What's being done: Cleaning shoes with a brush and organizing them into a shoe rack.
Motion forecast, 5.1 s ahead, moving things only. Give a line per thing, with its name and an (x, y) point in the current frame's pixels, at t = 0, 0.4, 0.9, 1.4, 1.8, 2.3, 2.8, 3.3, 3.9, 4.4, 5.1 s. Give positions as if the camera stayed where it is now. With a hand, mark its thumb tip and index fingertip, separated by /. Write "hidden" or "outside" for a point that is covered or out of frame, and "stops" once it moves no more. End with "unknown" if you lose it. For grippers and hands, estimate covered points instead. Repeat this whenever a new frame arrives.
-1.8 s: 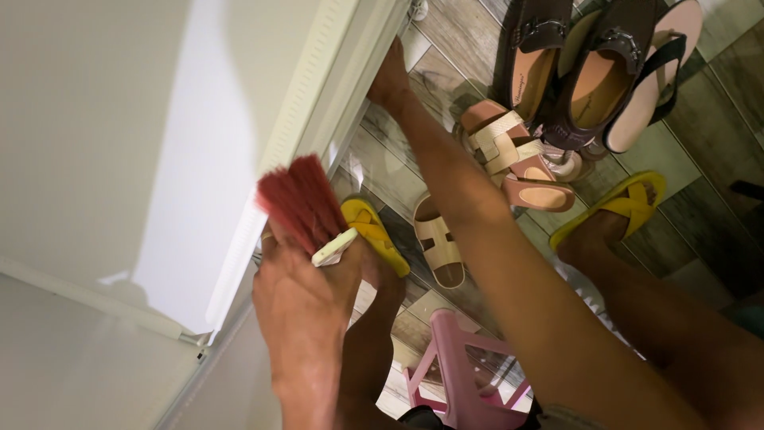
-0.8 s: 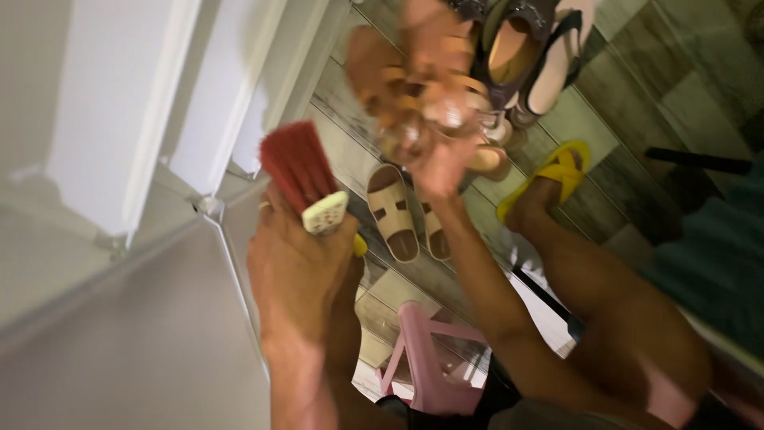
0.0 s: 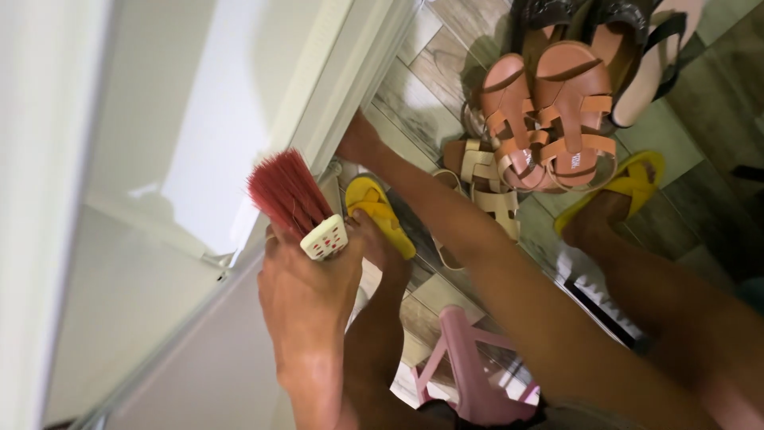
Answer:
red-bristled hand brush with white patterned handle: (301, 209) (312, 196) (291, 206) (353, 212) (386, 173) (429, 120) (446, 150) (461, 176) (311, 182) (332, 166) (365, 139)
pair of beige ankle-strap sandals: hidden hidden (445, 202) (435, 222) stops
left hand: (355, 230)/(307, 218) (353, 221)/(306, 207) (343, 240)/(301, 217) (190, 245)/(238, 222) (144, 267)/(152, 236) (167, 260)/(153, 240) (154, 283)/(101, 249) (156, 262)/(162, 241) (170, 268)/(169, 245) (149, 280)/(141, 248) (170, 278)/(176, 248)
right hand: (334, 152)/(323, 121) (350, 159)/(348, 144) (453, 262)/(457, 242) (443, 259)/(431, 202) outside (547, 152)/(522, 87) (282, 112)/(287, 106) (553, 216)/(548, 181) (352, 182)/(334, 144) (277, 92)/(275, 81) (444, 161)/(422, 123)

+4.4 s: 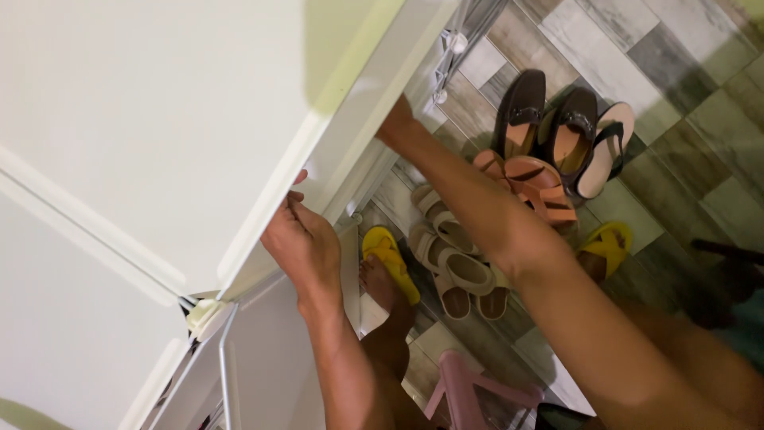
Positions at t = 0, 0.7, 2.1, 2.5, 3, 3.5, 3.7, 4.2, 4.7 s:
red-bristled hand brush with white patterned handle: (416, 155) (447, 139) (444, 70) (454, 82) (468, 99) (470, 113) (447, 74) (422, 142) (415, 154)
left hand: (293, 201)/(300, 173) (321, 198)/(336, 174) (378, 207)/(386, 168) (375, 208)/(387, 163) (380, 208)/(392, 165) (396, 228)/(393, 175) (393, 213)/(393, 174) (393, 206)/(392, 171) (389, 212)/(390, 172)
right hand: (367, 98)/(365, 91) (507, 161)/(492, 134) (443, 86)/(445, 67) (376, 140)/(367, 123) (505, 135)/(491, 114) (503, 144)/(501, 117) (457, 97)/(460, 68) (453, 136)/(430, 123) (458, 145)/(431, 137)

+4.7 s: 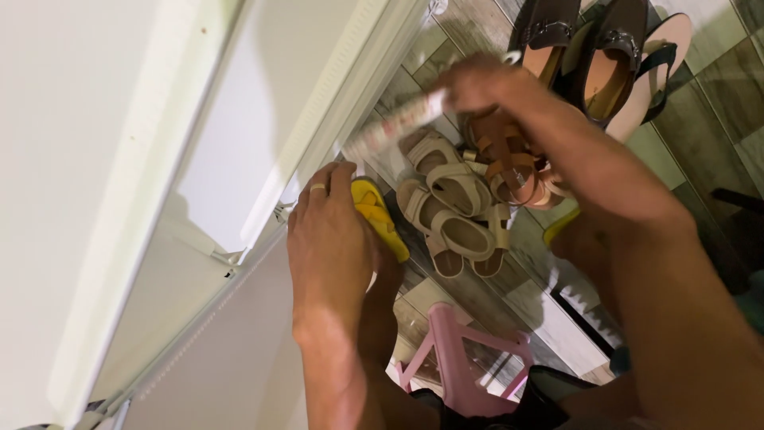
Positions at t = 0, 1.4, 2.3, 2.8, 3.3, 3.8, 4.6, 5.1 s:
red-bristled hand brush with white patterned handle: (400, 123) (608, 127) (634, 204) (521, 174) (578, 90) (541, 258) (427, 330) (425, 334)
pair of beige ankle-strap sandals: (445, 195) (445, 195) (432, 166) (431, 185) (431, 243) (429, 297) (385, 329) (364, 358)
left hand: (349, 216)/(347, 167) (393, 211)/(384, 189) (466, 206)/(450, 187) (464, 206)/(451, 197) (421, 262)/(412, 257) (407, 330)/(386, 312) (388, 347)/(385, 334) (377, 378)/(381, 383)
right hand: (449, 110)/(418, 102) (524, 231)/(530, 220) (576, 302)/(648, 273) (547, 298)/(595, 260) (543, 220)/(570, 207) (465, 314)/(477, 301) (476, 394)/(499, 367) (476, 398)/(494, 361)

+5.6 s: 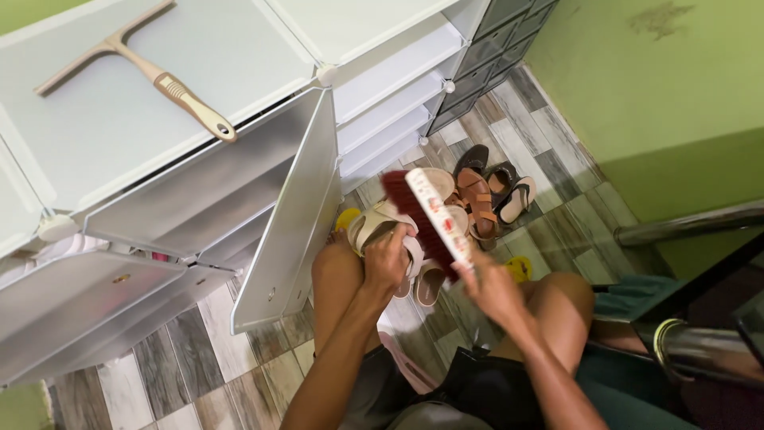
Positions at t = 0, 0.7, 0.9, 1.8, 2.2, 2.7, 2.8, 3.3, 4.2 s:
red-bristled hand brush with white patterned handle: (432, 220) (466, 214) (437, 224) (455, 208) (443, 224) (481, 223) (438, 233) (432, 236) (451, 242)
pair of beige ankle-strap sandals: (403, 221) (401, 231) (402, 244) (424, 258) (401, 231) (391, 211) (387, 209) (387, 215) (396, 225)
left hand: (399, 246)/(410, 233) (406, 251)/(413, 243) (423, 259)/(428, 253) (428, 261)/(438, 257) (408, 247)/(416, 235) (384, 223)/(390, 207) (385, 219)/(387, 204) (373, 212)/(372, 206) (373, 223)/(376, 214)
right hand: (459, 266)/(467, 244) (474, 264)/(494, 243) (473, 262)/(489, 241) (474, 240)/(490, 226) (455, 272)/(470, 261) (465, 277)/(474, 267) (448, 283)/(456, 271) (444, 284)/(448, 279) (453, 278)/(450, 272)

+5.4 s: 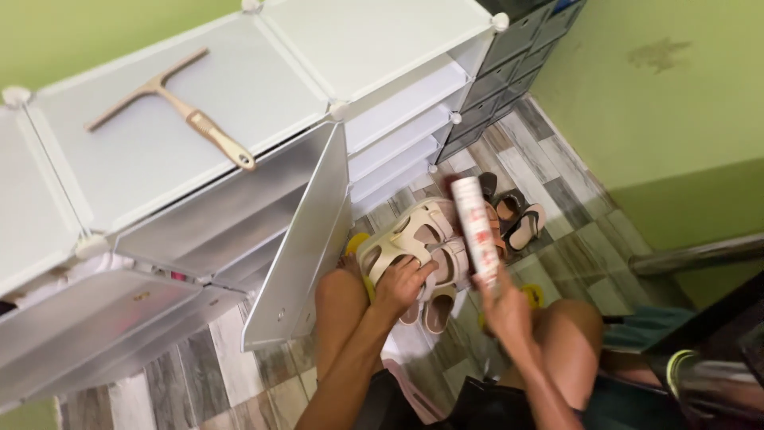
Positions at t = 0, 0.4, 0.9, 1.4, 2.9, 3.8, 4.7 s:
red-bristled hand brush with white patterned handle: (475, 233) (497, 214) (510, 210) (491, 215) (487, 226) (429, 249) (500, 119)
pair of beige ankle-strap sandals: (415, 247) (416, 250) (419, 250) (417, 252) (392, 238) (375, 234) (428, 107)
left hand: (419, 276)/(432, 261) (424, 280)/(434, 271) (423, 279)/(433, 269) (422, 281)/(432, 271) (404, 270)/(414, 252) (376, 255)/(382, 236) (404, 128)/(419, 107)
right hand: (478, 281)/(495, 264) (490, 265)/(510, 249) (504, 261)/(519, 245) (490, 268)/(502, 252) (487, 279)/(499, 262) (450, 297)/(461, 272) (498, 170)/(514, 154)

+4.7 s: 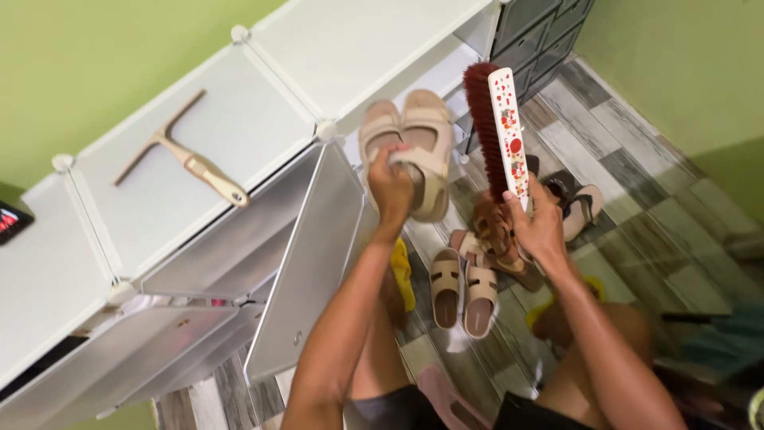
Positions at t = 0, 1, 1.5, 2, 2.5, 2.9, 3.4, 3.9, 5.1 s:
red-bristled hand brush with white patterned handle: (501, 137) (475, 125) (482, 127) (503, 129) (524, 172) (505, 181) (494, 179) (548, 132) (551, 242)
pair of beige ankle-strap sandals: (408, 153) (397, 121) (387, 133) (393, 136) (355, 133) stops
pair of beige H-strap slides: (463, 294) (463, 294) (463, 294) (463, 294) (463, 294) (462, 289) (442, 288) (469, 226) (406, 252)
left hand: (394, 171)/(404, 147) (409, 161)/(394, 125) (401, 156)/(376, 136) (406, 156)/(378, 126) (486, 273)/(470, 282) (482, 293)/(487, 295) (437, 289)/(441, 292) (430, 246)/(435, 235) (427, 244)/(434, 251)
right hand: (508, 196)/(526, 172) (489, 178)/(495, 162) (495, 183)/(501, 167) (510, 180)/(518, 165) (524, 197)/(536, 181) (507, 205)/(516, 189) (499, 208)/(508, 189) (536, 217)/(538, 197) (528, 269)/(543, 263)

